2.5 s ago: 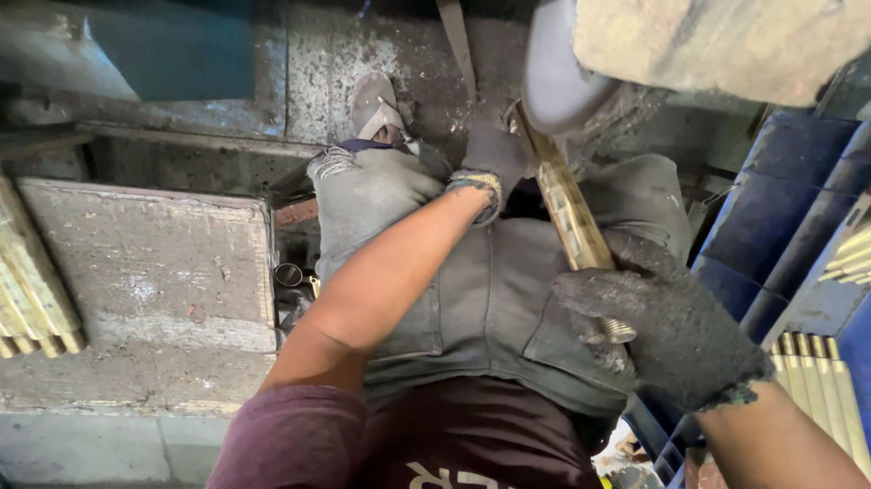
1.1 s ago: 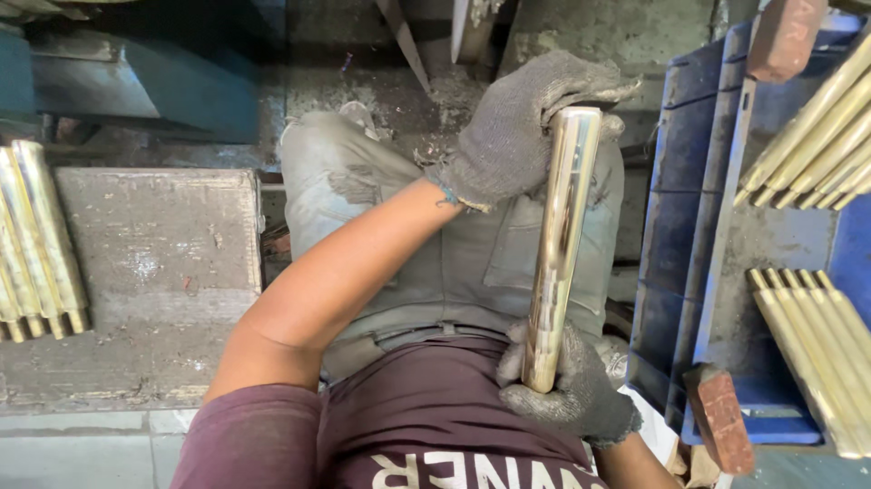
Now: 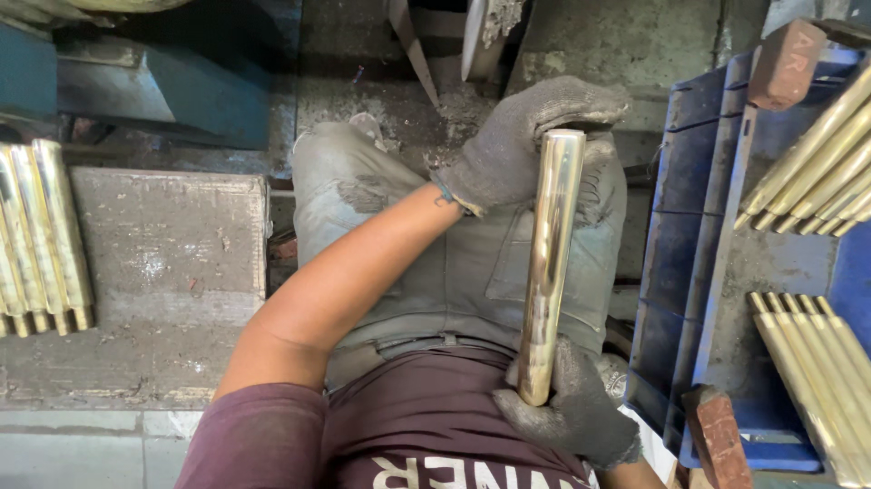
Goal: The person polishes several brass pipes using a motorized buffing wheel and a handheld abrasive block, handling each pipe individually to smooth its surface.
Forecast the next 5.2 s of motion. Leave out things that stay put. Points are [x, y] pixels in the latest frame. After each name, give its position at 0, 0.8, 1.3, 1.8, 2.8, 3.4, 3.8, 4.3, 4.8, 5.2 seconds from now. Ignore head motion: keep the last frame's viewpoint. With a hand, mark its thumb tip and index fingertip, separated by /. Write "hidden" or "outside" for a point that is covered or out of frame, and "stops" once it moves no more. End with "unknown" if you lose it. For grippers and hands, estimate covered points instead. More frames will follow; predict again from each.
L-shaped brass pipe: [550, 265] [502, 153] [520, 128] [553, 116] [571, 158] [326, 238] [145, 229] [58, 215] [22, 239] hidden
left hand: [607, 156]/[618, 106] [497, 103]/[506, 103] [512, 102]/[513, 104] [487, 127]/[483, 95] [483, 144]/[497, 88] [342, 185]/[353, 184] [181, 182]/[169, 169] [86, 165]/[54, 152] [75, 201]/[66, 208] [296, 225]/[298, 229]
right hand: [503, 400]/[522, 357] [524, 233]/[526, 213] [545, 210]/[537, 192] [687, 136]/[681, 140] [695, 210]/[685, 201] [412, 318]/[424, 255] [373, 315]/[371, 258] [408, 295]/[418, 255] [421, 296]/[427, 251] [554, 306]/[560, 285]

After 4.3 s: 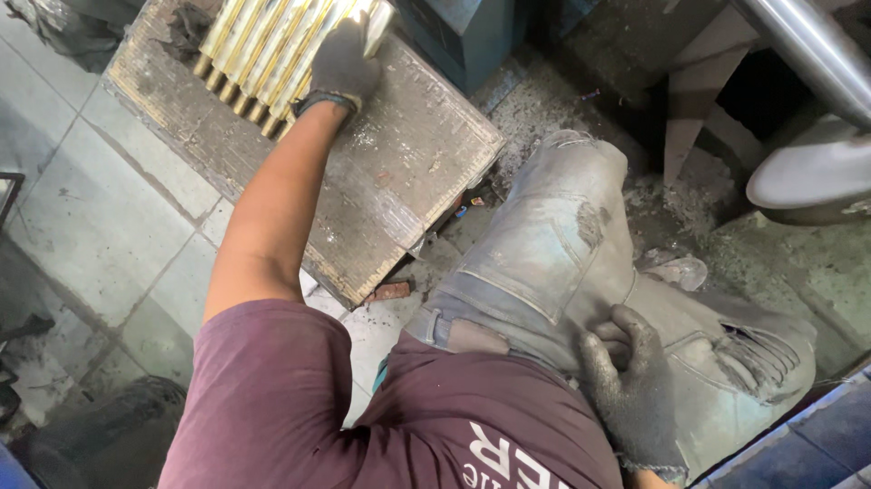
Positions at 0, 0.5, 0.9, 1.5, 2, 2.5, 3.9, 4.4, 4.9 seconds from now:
L-shaped brass pipe: [331, 71] [301, 73] hidden hidden hidden hidden [533, 207] stops
L-shaped brass pipe: outside outside outside outside outside outside [636, 312] [578, 288] [578, 278]
reddish-brown abrasive block: outside outside outside outside outside outside outside outside [757, 285]
left hand: [379, 48]/[364, 22] [350, 68]/[338, 68] [508, 210]/[501, 211] [613, 188]/[607, 202] [598, 197]/[580, 214] [766, 436]/[836, 413] [687, 321]/[682, 291] [630, 267]/[625, 252] [612, 241]/[632, 238]
right hand: [587, 342]/[614, 314] [611, 356]/[638, 323] [729, 452]/[757, 443] outside outside outside [801, 371]/[839, 343] outside [766, 287]/[732, 260]

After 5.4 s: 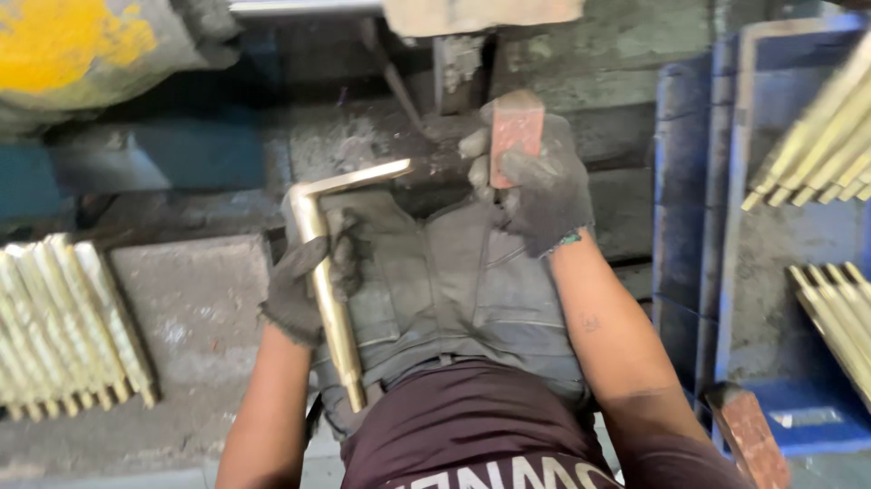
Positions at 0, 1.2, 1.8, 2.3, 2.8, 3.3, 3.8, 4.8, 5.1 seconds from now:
L-shaped brass pipe: [327, 292] [379, 286] [387, 218] [404, 206] [437, 210] [455, 208] [495, 219] [587, 184] [580, 130]
reddish-brown abrasive block: [514, 139] [757, 47] stops
left hand: [317, 244]/[346, 219] [399, 234]/[404, 221] [391, 147]/[407, 152] [410, 131]/[412, 119] [445, 141]/[455, 134] [465, 136]/[473, 137] [516, 205]/[523, 154] [450, 169]/[469, 157] [465, 125]/[480, 136]
right hand: [518, 151]/[495, 116] [487, 179]/[475, 169] [467, 120]/[458, 128] [485, 116]/[476, 119] [521, 119]/[512, 120] [536, 118]/[526, 119] [543, 187]/[526, 175] [562, 167]/[567, 165] [574, 118]/[570, 112]

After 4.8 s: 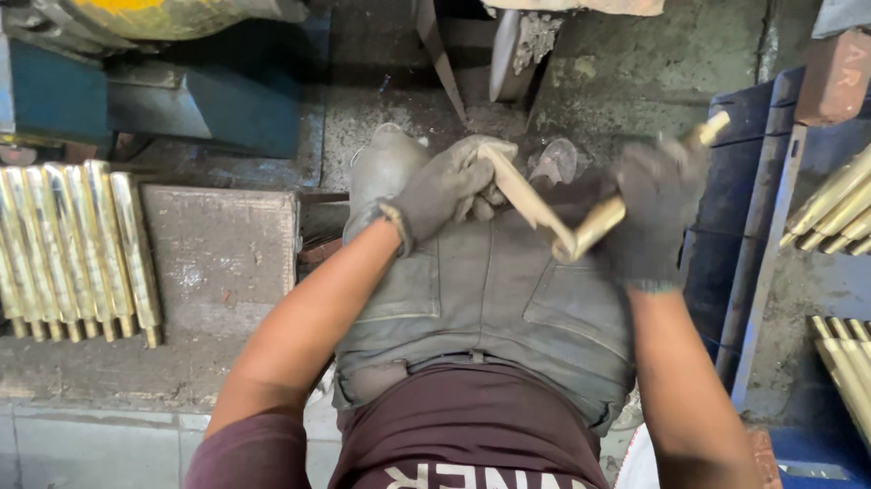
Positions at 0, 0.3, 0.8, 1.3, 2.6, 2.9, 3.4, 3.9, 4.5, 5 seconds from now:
L-shaped brass pipe: [633, 197] [625, 138] [620, 114] [605, 105] [545, 119] [576, 135] [618, 304] [613, 203] [603, 142] [598, 147]
left hand: [490, 160]/[509, 151] [506, 115]/[518, 129] [504, 105]/[513, 113] [489, 98]/[499, 106] [459, 106]/[467, 114] [457, 98]/[471, 110] [539, 173]/[563, 146] [495, 106]/[512, 109] [488, 93]/[497, 93] [485, 99]/[490, 115]
right hand: [607, 175]/[614, 174] [618, 124]/[616, 117] [606, 104]/[608, 109] [588, 99]/[592, 100] [554, 100]/[580, 68] [557, 139]/[565, 128] [588, 298]/[590, 272] [575, 198]/[579, 187] [571, 131]/[574, 124] [559, 151]/[568, 138]

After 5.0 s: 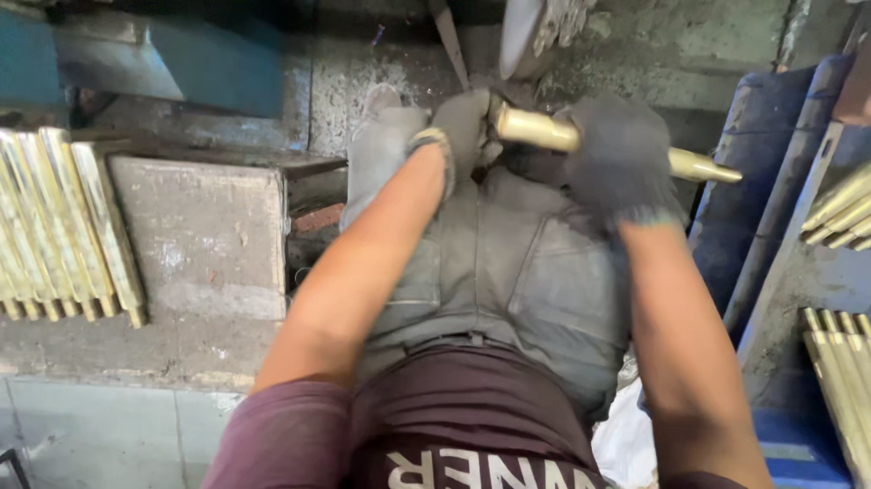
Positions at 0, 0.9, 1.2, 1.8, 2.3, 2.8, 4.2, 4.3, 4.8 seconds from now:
L-shaped brass pipe: [606, 145] [608, 343] [738, 332] [586, 227] [473, 160] [510, 130] [530, 116] [531, 118] [547, 139]
reddish-brown abrasive block: [857, 88] [857, 88] [857, 88] [857, 88] [869, 60] [630, 177] [619, 111] [737, 80] [848, 85]
left hand: [489, 85]/[494, 103] [527, 189]/[546, 149] [452, 174]/[462, 163] [419, 191]/[436, 184] [348, 153]/[359, 158] [407, 131]/[408, 115] [443, 86]/[443, 113] [434, 89]/[438, 113] [418, 107]/[434, 113]
right hand: [566, 150]/[576, 136] [573, 326]/[579, 311] [748, 324]/[735, 322] [708, 201]/[671, 200] [829, 60]/outside [606, 194]/[626, 141] [595, 112]/[677, 75] [694, 81]/[807, 63] [765, 131]/[834, 93]

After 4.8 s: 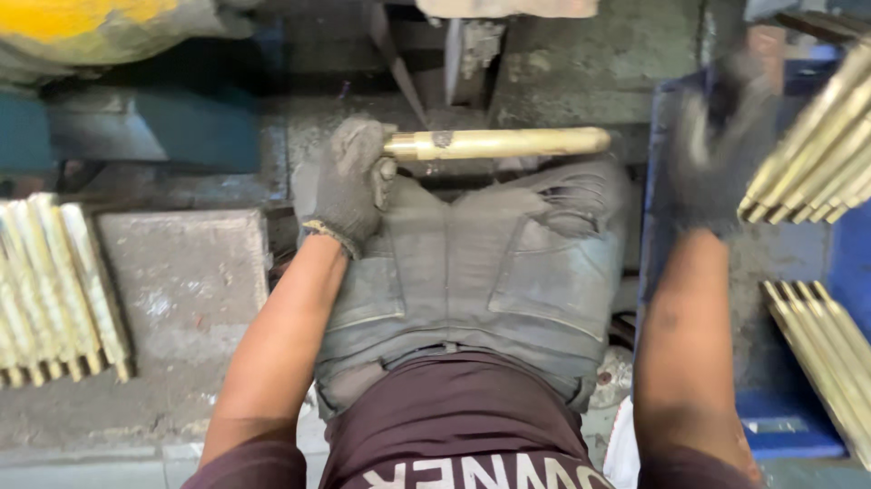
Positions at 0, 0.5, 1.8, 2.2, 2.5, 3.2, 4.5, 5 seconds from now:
L-shaped brass pipe: [490, 143] [504, 141] [539, 125] [538, 115] [530, 111] [535, 117] [499, 157] [514, 137]
left hand: [371, 129]/[387, 133] [390, 113]/[413, 133] [432, 94]/[439, 116] [431, 90]/[440, 111] [427, 90]/[436, 107] [420, 88]/[432, 108] [372, 116]/[397, 127] [406, 106]/[417, 126]
right hand: [676, 112]/[723, 72] [561, 162]/[567, 146] [600, 119]/[607, 113] [590, 129]/[600, 125] [588, 128]/[581, 121] [597, 102]/[606, 97] [565, 160]/[575, 147] [578, 132]/[581, 127]

